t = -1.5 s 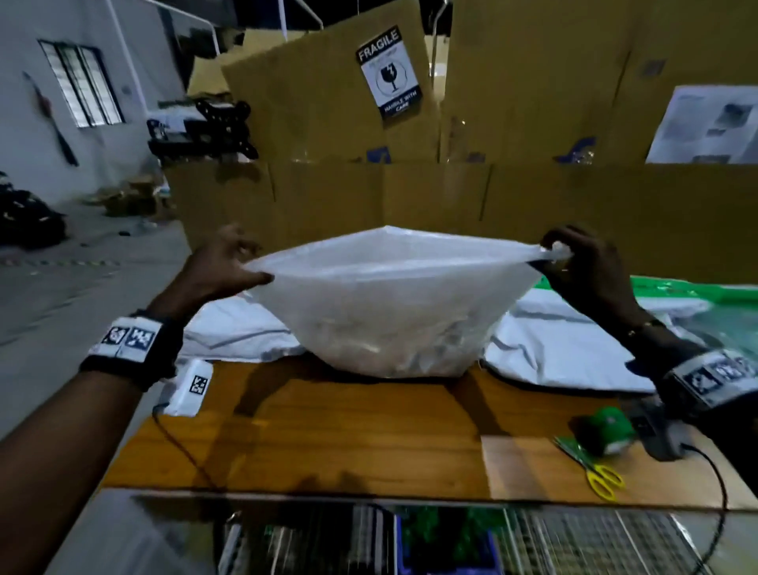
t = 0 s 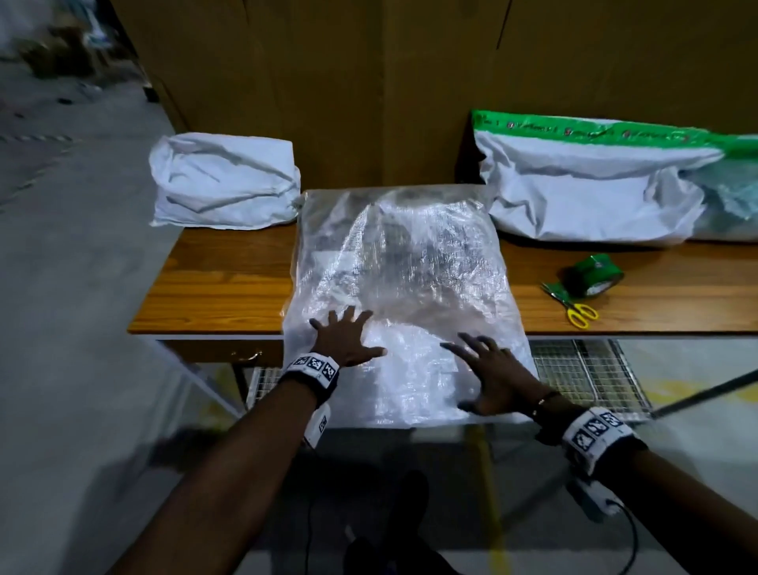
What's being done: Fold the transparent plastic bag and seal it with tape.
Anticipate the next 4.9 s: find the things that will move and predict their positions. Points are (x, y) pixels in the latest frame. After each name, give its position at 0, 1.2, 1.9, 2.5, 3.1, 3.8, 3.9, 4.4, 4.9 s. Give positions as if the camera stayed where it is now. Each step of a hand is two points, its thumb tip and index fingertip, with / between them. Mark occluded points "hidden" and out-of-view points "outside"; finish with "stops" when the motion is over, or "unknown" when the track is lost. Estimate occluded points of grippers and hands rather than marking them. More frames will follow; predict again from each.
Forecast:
transparent plastic bag: (403, 299) (403, 291) (395, 236) (400, 258) (394, 254) (392, 245) (392, 241) (390, 254) (389, 250)
left hand: (386, 351)/(369, 312) (340, 335)/(320, 304) (339, 233)/(318, 194) (350, 273)/(332, 246) (348, 258)/(328, 230) (348, 254)/(344, 230) (368, 262)/(369, 256) (371, 301)/(357, 280) (346, 348)/(376, 308)
right hand: (459, 404)/(445, 339) (471, 299)/(483, 276) (450, 213)/(475, 170) (449, 267)/(464, 218) (438, 270)/(449, 229) (435, 250)/(436, 223) (408, 250)/(410, 238) (400, 293)/(412, 271) (404, 330)/(401, 304)

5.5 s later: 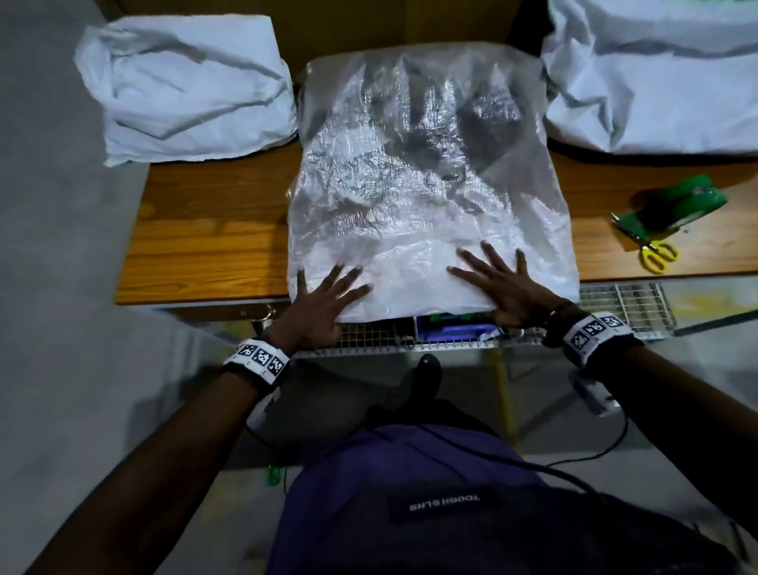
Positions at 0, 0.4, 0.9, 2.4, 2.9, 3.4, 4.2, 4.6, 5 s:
transparent plastic bag: (429, 184) (423, 184) (425, 162) (422, 160) (422, 161) (418, 165) (415, 166) stops
left hand: (341, 328)/(370, 286) (374, 238)/(364, 210) (378, 208)/(361, 183) (398, 248)/(391, 215) (359, 252)/(347, 217) (359, 239)/(345, 215) (381, 225)/(375, 186) (348, 224)/(331, 184) (380, 250)/(370, 213)
right hand: (474, 319)/(453, 267) (479, 235)/(488, 202) (456, 211)/(469, 182) (432, 248)/(438, 213) (374, 245)/(377, 213) (461, 243)/(480, 210) (431, 222)/(441, 191) (461, 226)/(483, 189) (418, 246)/(426, 213)

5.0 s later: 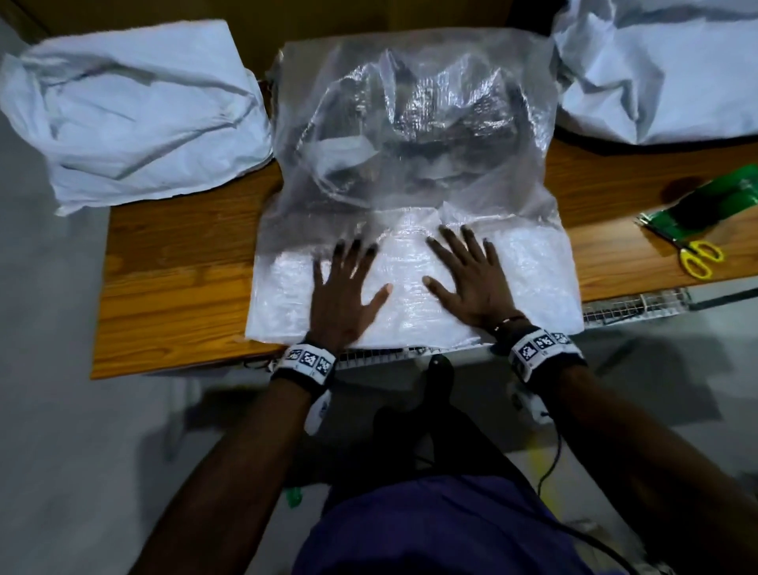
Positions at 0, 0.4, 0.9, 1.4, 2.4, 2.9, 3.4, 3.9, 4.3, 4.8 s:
transparent plastic bag: (415, 190) (413, 192) (412, 198) (414, 198) (418, 200) (422, 196) (430, 189) (444, 191) (448, 189) (435, 188)
left hand: (386, 287)/(370, 245) (371, 317)/(377, 298) (377, 339)/(376, 327) (334, 336)/(331, 323) (280, 330)/(278, 331) (396, 328)/(397, 327) (454, 328)/(458, 310) (490, 318)/(470, 305) (480, 310)/(478, 298) (478, 308)/(469, 308)
right hand: (429, 277)/(434, 237) (431, 272)/(432, 234) (415, 341)/(412, 328) (403, 318)/(409, 318) (408, 313)/(416, 314) (413, 317)/(421, 311) (517, 309)/(504, 289) (566, 299)/(555, 281) (582, 286)/(567, 280) (588, 303)/(571, 277)

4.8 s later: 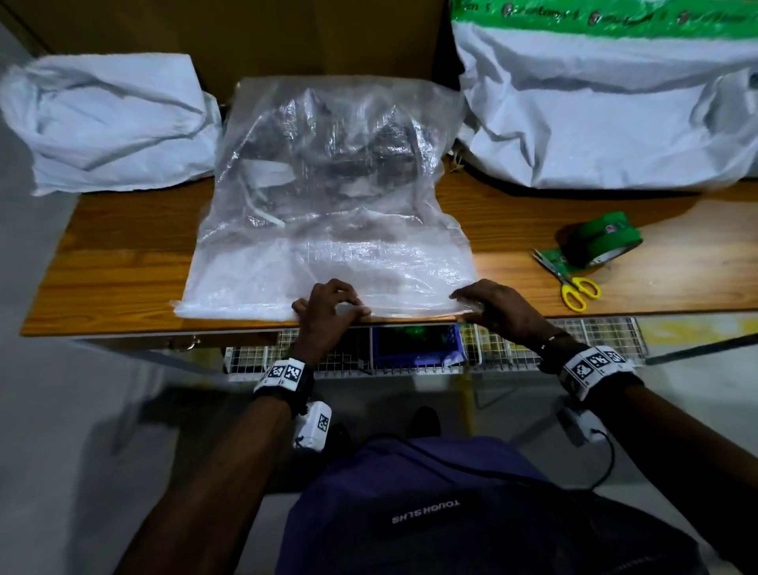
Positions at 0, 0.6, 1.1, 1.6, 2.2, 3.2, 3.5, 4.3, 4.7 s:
transparent plastic bag: (332, 202) (332, 200) (331, 200) (331, 199) (332, 193) (332, 194) (330, 199) (317, 197) (319, 196)
left hand: (367, 313)/(359, 311) (368, 313)/(363, 307) (370, 304)/(360, 303) (366, 292)/(366, 297) (371, 295)/(352, 289) (355, 294)/(352, 291) (277, 298)/(282, 299) (265, 301)/(269, 302) (265, 304)/(262, 300)
right hand: (460, 318)/(453, 295) (465, 302)/(463, 288) (469, 282)/(476, 290) (458, 294)/(461, 292) (454, 297)/(468, 301) (409, 298)/(408, 298) (403, 307)/(393, 294) (316, 302)/(323, 305) (312, 301)/(317, 301)

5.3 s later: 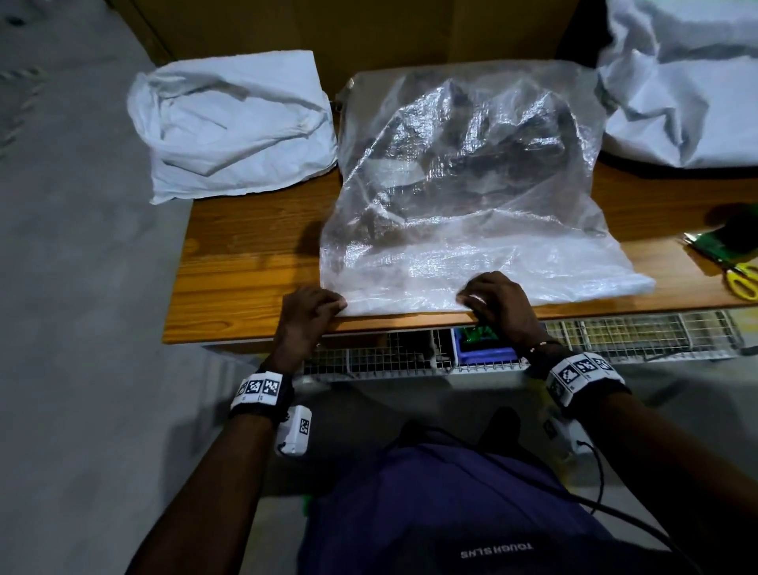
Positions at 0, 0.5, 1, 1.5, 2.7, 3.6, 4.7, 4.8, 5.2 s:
transparent plastic bag: (468, 190) (471, 191) (475, 193) (475, 185) (472, 177) (470, 176) (484, 174) (484, 174) (475, 175)
left hand: (343, 304)/(339, 305) (342, 303)/(321, 296) (371, 323)/(382, 303) (445, 295)/(436, 285) (377, 282)/(366, 251) (515, 276)/(518, 270) (521, 279)/(504, 251) (520, 278)/(504, 250) (514, 284)/(510, 257)
right hand: (460, 298)/(462, 298) (460, 298)/(463, 298) (463, 312)/(461, 298) (466, 290)/(469, 289) (484, 281)/(498, 253) (566, 268)/(575, 273) (557, 299)/(555, 257) (575, 297)/(578, 251) (580, 267)/(571, 246)

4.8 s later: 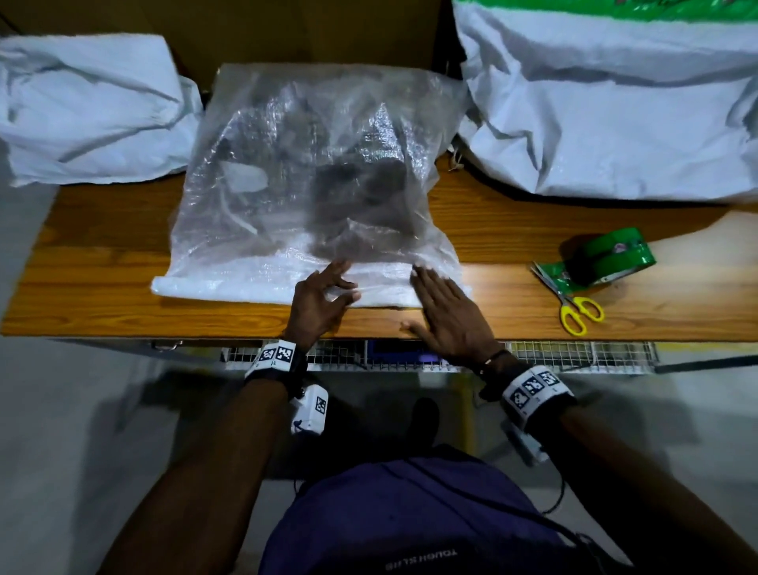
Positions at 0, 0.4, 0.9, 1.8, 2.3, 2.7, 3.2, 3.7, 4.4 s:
transparent plastic bag: (322, 186) (316, 186) (316, 183) (311, 186) (306, 186) (315, 178) stops
left hand: (360, 295)/(349, 265) (358, 300)/(356, 273) (311, 276)/(317, 246) (238, 289)/(249, 273) (247, 284)/(253, 262) (249, 289)/(269, 274) (243, 265)/(245, 249) (230, 264)/(231, 249) (272, 273)/(272, 241)
right hand: (407, 319)/(420, 272) (408, 291)/(414, 267) (386, 279)/(393, 241) (332, 310)/(338, 291) (340, 287)/(343, 282) (301, 272)/(298, 258) (294, 264)/(293, 256) (290, 262)/(294, 256) (304, 265)/(319, 236)

